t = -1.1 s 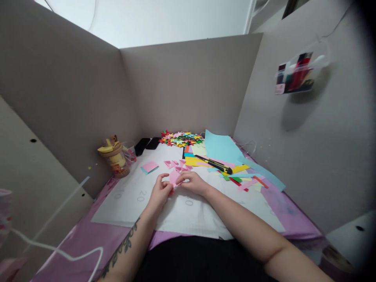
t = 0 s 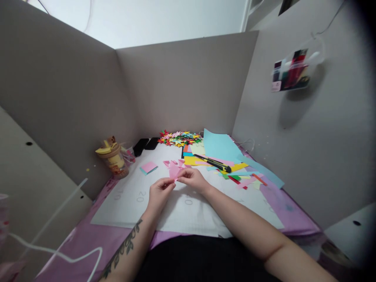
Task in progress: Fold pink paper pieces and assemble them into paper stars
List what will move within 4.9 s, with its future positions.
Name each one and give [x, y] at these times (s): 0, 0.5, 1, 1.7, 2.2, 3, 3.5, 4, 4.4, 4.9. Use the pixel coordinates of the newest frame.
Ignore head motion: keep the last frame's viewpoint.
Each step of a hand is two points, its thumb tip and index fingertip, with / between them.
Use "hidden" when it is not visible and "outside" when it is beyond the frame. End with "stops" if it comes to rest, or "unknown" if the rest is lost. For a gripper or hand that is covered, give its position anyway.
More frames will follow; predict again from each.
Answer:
left hand: [174, 184]/[175, 181] [173, 182]/[173, 180] [173, 182]/[173, 180] [174, 181]/[172, 182] [173, 181]/[164, 182] [175, 181]/[173, 188] [172, 179]/[172, 184] [171, 178]/[171, 183] [178, 184]/[176, 183] [174, 181]/[171, 176]
right hand: [178, 179]/[178, 179] [176, 178]/[179, 178] [175, 176]/[179, 178] [176, 176]/[180, 178] [177, 176]/[182, 175] [176, 177]/[181, 170] [173, 178]/[175, 177] [180, 168]/[182, 173] [177, 172]/[179, 175] [178, 177]/[181, 174]

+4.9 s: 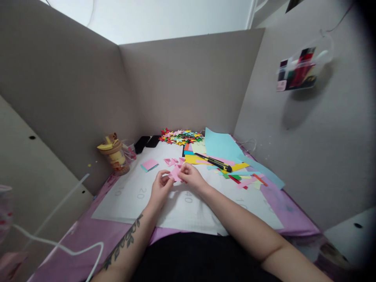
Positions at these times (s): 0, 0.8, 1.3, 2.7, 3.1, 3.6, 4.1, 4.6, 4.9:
pink origami paper: [176, 175] [179, 184] stops
left hand: [174, 179]/[172, 173] [172, 185]/[177, 183] [177, 188]/[179, 189] [177, 185]/[177, 186] stops
right hand: [178, 175]/[181, 172] [184, 184]/[179, 183] [185, 187]/[180, 190] [191, 191]/[181, 193] stops

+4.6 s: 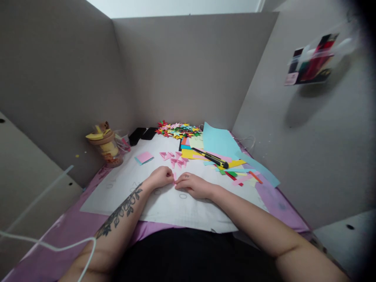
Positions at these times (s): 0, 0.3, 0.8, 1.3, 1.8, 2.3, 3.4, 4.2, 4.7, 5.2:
pink origami paper: [175, 179] [175, 179] [173, 179] [166, 176] [173, 180] [172, 168] [163, 171] [171, 166] [168, 176] [180, 166]
left hand: [172, 179]/[172, 180] [171, 179]/[172, 180] [168, 176]/[166, 173] [163, 173]/[164, 171] [169, 175]/[169, 172] [167, 169]/[165, 172] [167, 171]/[161, 167] [170, 171]/[168, 164] unknown
right hand: [184, 188]/[175, 190] [184, 188]/[173, 189] [182, 189]/[172, 189] [170, 189]/[166, 182] [180, 172]/[173, 168] [177, 170]/[176, 165] [177, 171]/[178, 164] [176, 170]/[177, 174] [174, 177]/[174, 180] [177, 169]/[178, 173]

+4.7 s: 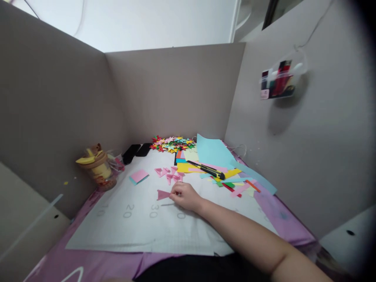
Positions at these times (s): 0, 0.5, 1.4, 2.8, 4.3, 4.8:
pink origami paper: [164, 195] [176, 182] [170, 179] [170, 181] [172, 182] [176, 178]
right hand: [171, 195]/[171, 198] [173, 186]/[175, 191] [176, 184]/[176, 187] [177, 183]/[175, 185] [177, 184]/[177, 179] [178, 182]/[182, 176]

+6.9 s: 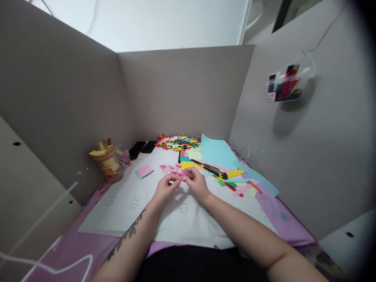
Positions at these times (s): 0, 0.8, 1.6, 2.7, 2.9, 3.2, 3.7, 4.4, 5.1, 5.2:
pink origami paper: [182, 176] [181, 178] [183, 176] [184, 176] [183, 175] [183, 177] [182, 178] [176, 177] [176, 182] [177, 183]
left hand: [180, 181]/[179, 182] [177, 180]/[180, 179] [179, 180]/[176, 180] [180, 180]/[179, 183] [180, 181]/[179, 183] [178, 181]/[178, 182] [178, 181]/[178, 185] [179, 180]/[175, 177] [175, 180]/[170, 178] [175, 180]/[170, 179]
right hand: [187, 177]/[184, 173] [184, 178]/[184, 173] [180, 179]/[183, 174] [182, 179]/[183, 171] [183, 179]/[184, 171] [181, 180]/[182, 172] [182, 181]/[183, 173] [182, 179]/[184, 173] [183, 181]/[178, 180] [181, 182]/[178, 182]

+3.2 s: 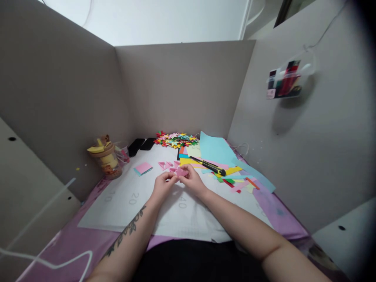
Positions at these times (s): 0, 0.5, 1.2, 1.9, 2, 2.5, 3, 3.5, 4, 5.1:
pink origami paper: [182, 173] [181, 175] [175, 173] [175, 178] [176, 179] [175, 174] [176, 174] [175, 174] [176, 178] [175, 174]
left hand: [177, 177]/[177, 178] [176, 178]/[177, 181] [177, 177]/[174, 174] [173, 176]/[169, 175] [174, 177]/[169, 176] [170, 180]/[174, 177] [173, 179]/[173, 178] [174, 177]/[169, 176] [177, 179]/[173, 173] [171, 175]/[171, 171]
right hand: [179, 177]/[181, 169] [181, 177]/[181, 169] [180, 176]/[182, 169] [181, 177]/[176, 176] [180, 178]/[176, 178] [179, 176]/[179, 176] [178, 177]/[179, 176] [179, 174]/[184, 173] [179, 179]/[181, 175] [180, 177]/[177, 169]

